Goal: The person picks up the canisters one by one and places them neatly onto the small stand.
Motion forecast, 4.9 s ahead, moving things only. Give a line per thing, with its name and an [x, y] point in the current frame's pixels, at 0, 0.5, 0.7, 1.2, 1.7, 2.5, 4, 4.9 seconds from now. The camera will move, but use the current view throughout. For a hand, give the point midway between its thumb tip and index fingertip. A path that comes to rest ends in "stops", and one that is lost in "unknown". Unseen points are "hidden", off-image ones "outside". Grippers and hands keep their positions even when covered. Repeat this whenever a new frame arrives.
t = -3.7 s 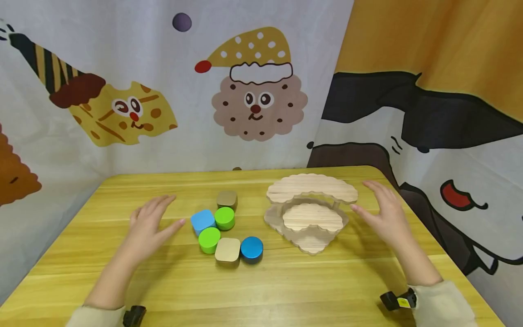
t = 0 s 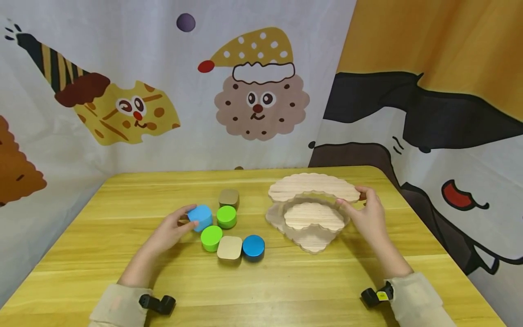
light blue square canister: [200, 218] [196, 209] [198, 207] [208, 206] [227, 207] [263, 205] [326, 189] [342, 182]
left hand: [197, 214] [192, 206] [193, 205] [204, 204] [224, 205] [261, 202] [326, 184] [342, 175]

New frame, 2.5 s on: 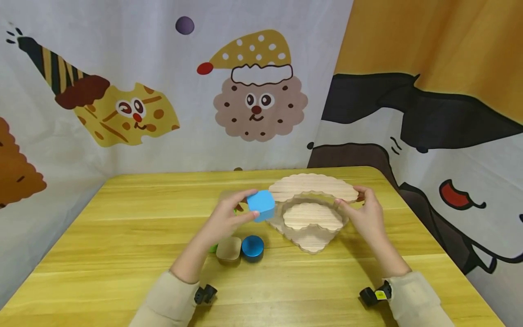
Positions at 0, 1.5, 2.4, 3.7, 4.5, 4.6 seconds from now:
light blue square canister: [261, 205] [324, 189] [340, 182] [347, 185] stops
left hand: [260, 202] [324, 184] [340, 175] [349, 178] [336, 174] [334, 178]

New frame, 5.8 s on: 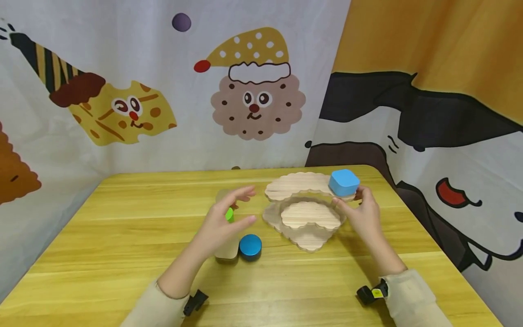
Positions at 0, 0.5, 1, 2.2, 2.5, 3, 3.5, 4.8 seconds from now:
green round canister: [208, 239] [208, 239] [208, 239] [208, 238] [208, 239] [207, 232] [203, 221] [247, 211]
left hand: [257, 203] [225, 211] [210, 214] [210, 235] [210, 236] [209, 230] [205, 218] [251, 209]

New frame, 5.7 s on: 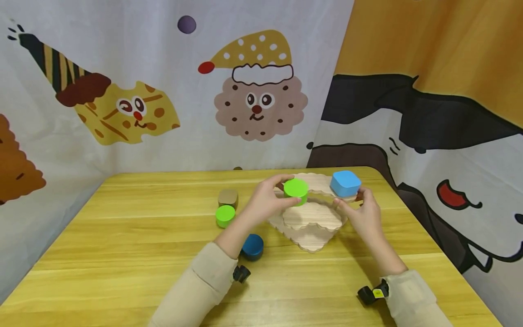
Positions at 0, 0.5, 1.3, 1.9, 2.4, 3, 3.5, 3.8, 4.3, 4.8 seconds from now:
green round canister: [296, 192] [310, 180] [317, 175] stops
left hand: [300, 188] [314, 176] [320, 170] [322, 170] [323, 171] [319, 168] [306, 172] [297, 181] [276, 198] [252, 214]

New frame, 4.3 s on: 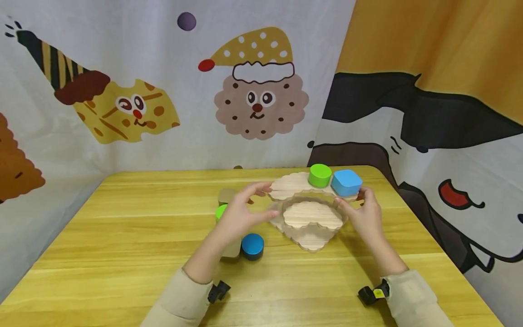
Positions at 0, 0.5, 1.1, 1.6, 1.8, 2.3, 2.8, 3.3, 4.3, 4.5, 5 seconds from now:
gold square canister: [232, 251] [232, 251] [232, 251] [232, 251] [232, 251] [231, 249] [231, 248] [229, 245] [238, 226] [243, 220] [257, 202]
left hand: [277, 197] [253, 214] [241, 228] [236, 237] [235, 240] [231, 246] [230, 248] [230, 245] [240, 226] [245, 220] [260, 201]

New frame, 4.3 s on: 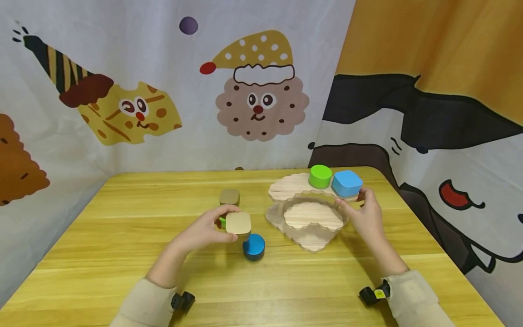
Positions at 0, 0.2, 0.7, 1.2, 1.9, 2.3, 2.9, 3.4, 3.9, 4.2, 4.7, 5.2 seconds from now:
gold square canister: [239, 225] [244, 220] [257, 202] [274, 187] [291, 173] [297, 174] stops
left hand: [241, 226] [246, 220] [261, 201] [277, 184] [293, 169] [300, 171] [302, 174] [297, 171] [288, 176] [280, 187] [271, 208] [262, 225]

